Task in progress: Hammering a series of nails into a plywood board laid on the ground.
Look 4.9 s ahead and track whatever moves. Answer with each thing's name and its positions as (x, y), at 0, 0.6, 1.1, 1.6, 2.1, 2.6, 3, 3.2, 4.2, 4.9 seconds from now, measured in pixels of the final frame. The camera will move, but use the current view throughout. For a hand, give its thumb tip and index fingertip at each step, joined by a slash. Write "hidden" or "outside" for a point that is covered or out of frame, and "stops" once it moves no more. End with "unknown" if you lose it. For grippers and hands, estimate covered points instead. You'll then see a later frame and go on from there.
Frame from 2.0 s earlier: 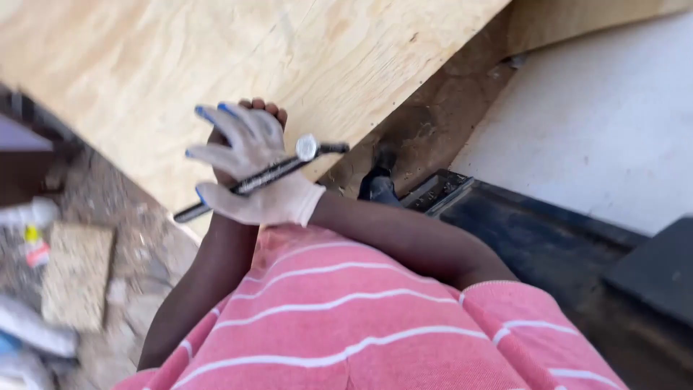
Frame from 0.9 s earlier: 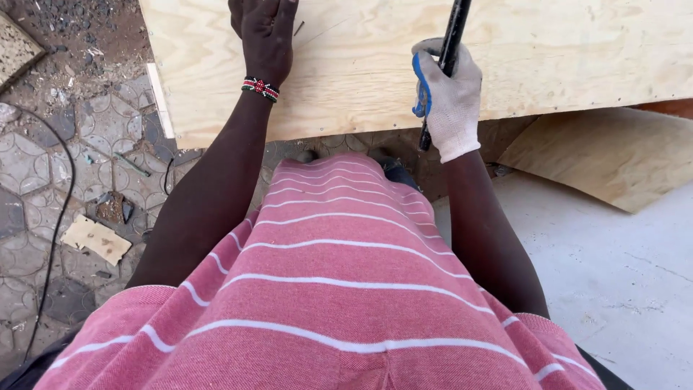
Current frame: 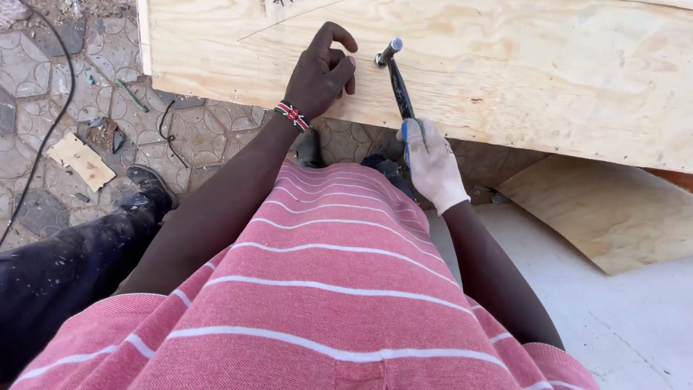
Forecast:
black-handled metal hammer: (403, 100) (414, 108) (417, 114) (418, 110) (423, 116) (434, 119) (428, 135) (418, 138) stops
small steel nail: hidden hidden (382, 115) (375, 115) (385, 91) (387, 89) (389, 90) (389, 93) (390, 95) hidden
left hand: (353, 63)/(360, 49) (354, 86)/(366, 73) (378, 112)/(391, 110) (378, 114)/(379, 112) (384, 90)/(383, 89) (387, 88)/(384, 86) (388, 90)/(386, 88) (387, 89)/(386, 87) (387, 90)/(389, 86) (378, 90)/(394, 75)
right hand: (413, 125)/(402, 143) (422, 133)/(419, 149) (425, 133)/(420, 150) (427, 135)/(413, 151) (429, 139)/(411, 154) (442, 143)/(422, 153) (434, 162)/(423, 152) (423, 166)/(419, 153) (423, 169)/(423, 162) (427, 170)/(427, 160)

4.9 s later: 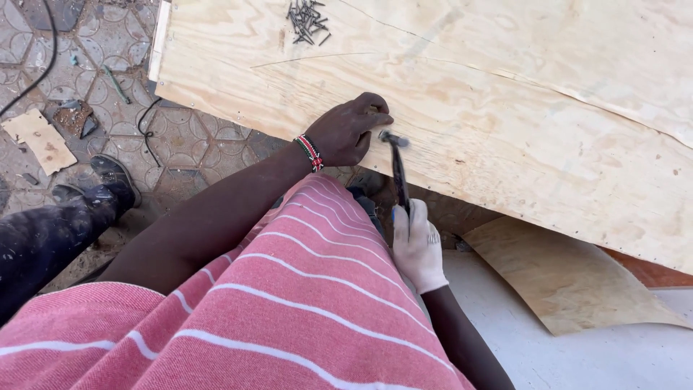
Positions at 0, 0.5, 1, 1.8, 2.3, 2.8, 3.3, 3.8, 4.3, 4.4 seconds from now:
black-handled metal hammer: (400, 182) (417, 184) (402, 179) (409, 172) (420, 177) (429, 185) (426, 186) (421, 195) (450, 133) (441, 126)
small steel nail: hidden hidden hidden hidden hidden hidden (394, 106) (405, 82) stops
left hand: (372, 133)/(388, 122) (363, 129)/(389, 119) (363, 130)/(390, 119) (364, 128)/(389, 115) (323, 48)/(314, 34) (342, 52)/(337, 35) (388, 104)/(398, 103) (403, 82)/(406, 83) stops
right hand: (407, 214)/(407, 205) (406, 216)/(404, 210) (408, 211)/(410, 209) (406, 197)/(412, 206) (420, 203)/(427, 222) (422, 206)/(431, 229) (414, 207)/(418, 222) (412, 225)/(400, 231) (439, 173)/(425, 169) (436, 165)/(423, 160)

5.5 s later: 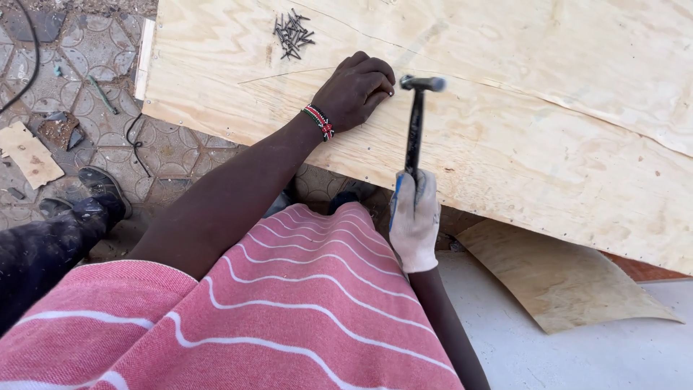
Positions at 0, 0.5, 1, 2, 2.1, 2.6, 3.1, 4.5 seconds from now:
black-handled metal hammer: (415, 135) (442, 155) (404, 135) (423, 145) (399, 138) (410, 145) (411, 143) (438, 142)
left hand: (387, 92)/(387, 95) (386, 95)/(389, 94) (373, 85)/(391, 82) (360, 85)/(391, 69) (360, 86)/(392, 68) (300, 66)/(306, 50) (300, 57)/(294, 51) (393, 77)/(398, 73)
right hand: (405, 178)/(401, 187) (421, 185)/(409, 180) (396, 178)/(395, 183) (401, 173)/(399, 178) (402, 171)/(401, 180) (405, 170)/(399, 191) (405, 168)/(399, 188) (415, 169)/(412, 188)

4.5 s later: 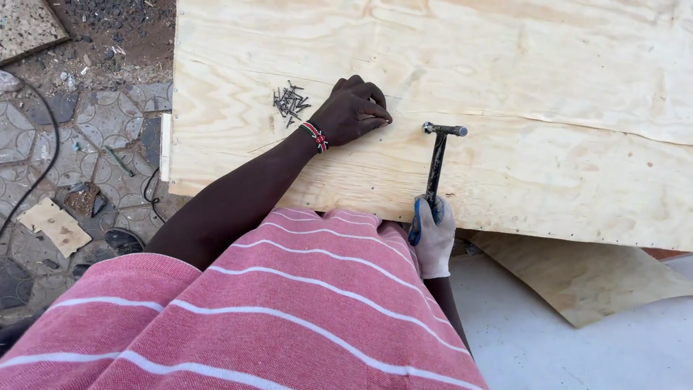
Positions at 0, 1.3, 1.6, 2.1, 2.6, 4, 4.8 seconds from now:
black-handled metal hammer: (435, 171) (429, 128) (426, 121) (434, 103) (424, 111) (440, 120) (439, 118)
small steel nail: (389, 122) (397, 72) (397, 70) (396, 71) (397, 73) (396, 75) (395, 62)
left hand: (385, 120)/(389, 117) (392, 74)/(397, 73) (395, 73)/(399, 72) (394, 73)/(397, 73) (394, 75)/(394, 75) (394, 76)/(388, 75) (390, 62)/(390, 65)
right hand: (418, 198)/(418, 216) (420, 161)/(414, 164) (417, 156)/(411, 158) (424, 145)/(421, 140) (421, 146)/(421, 155) (430, 149)/(420, 153) (432, 147)/(422, 152)

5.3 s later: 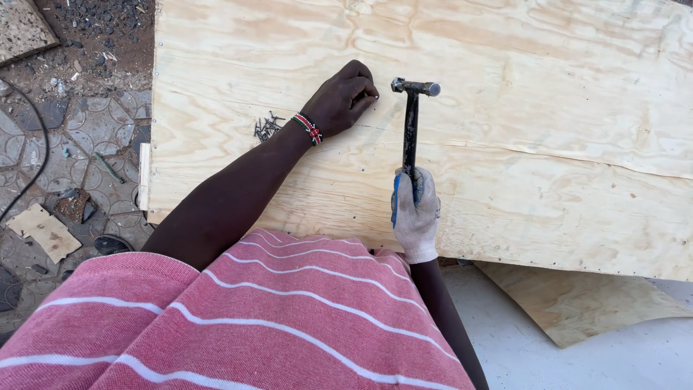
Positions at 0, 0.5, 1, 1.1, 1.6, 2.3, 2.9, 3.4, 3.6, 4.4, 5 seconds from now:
black-handled metal hammer: (409, 139) (395, 144) (425, 131) (413, 144) (398, 138) (404, 131) (405, 141) (414, 140) stops
left hand: (374, 99)/(372, 100) (371, 100)/(370, 101) (371, 105)/(368, 100) (369, 103)/(371, 94) (352, 100)/(375, 81) (352, 94)/(370, 74) (285, 133)/(282, 120) (276, 139)/(266, 135) (269, 138)/(260, 136) (282, 84)/(290, 77) (296, 75)/(295, 77)

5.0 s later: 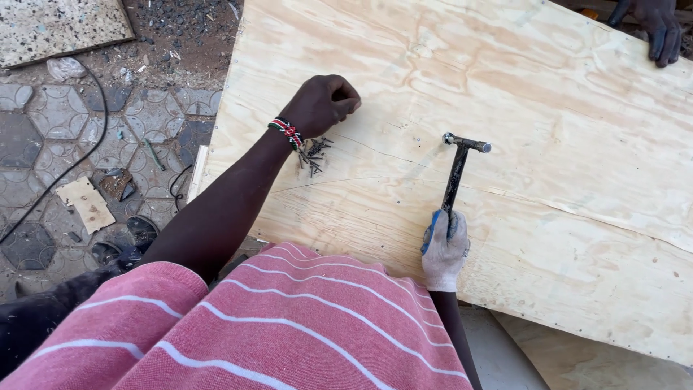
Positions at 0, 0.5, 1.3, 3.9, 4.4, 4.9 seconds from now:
small steel nail: (355, 105) (405, 99) (437, 102) hidden hidden hidden
left hand: (355, 105)/(353, 107) (403, 98)/(414, 98) (434, 101)/(437, 99) outside outside outside

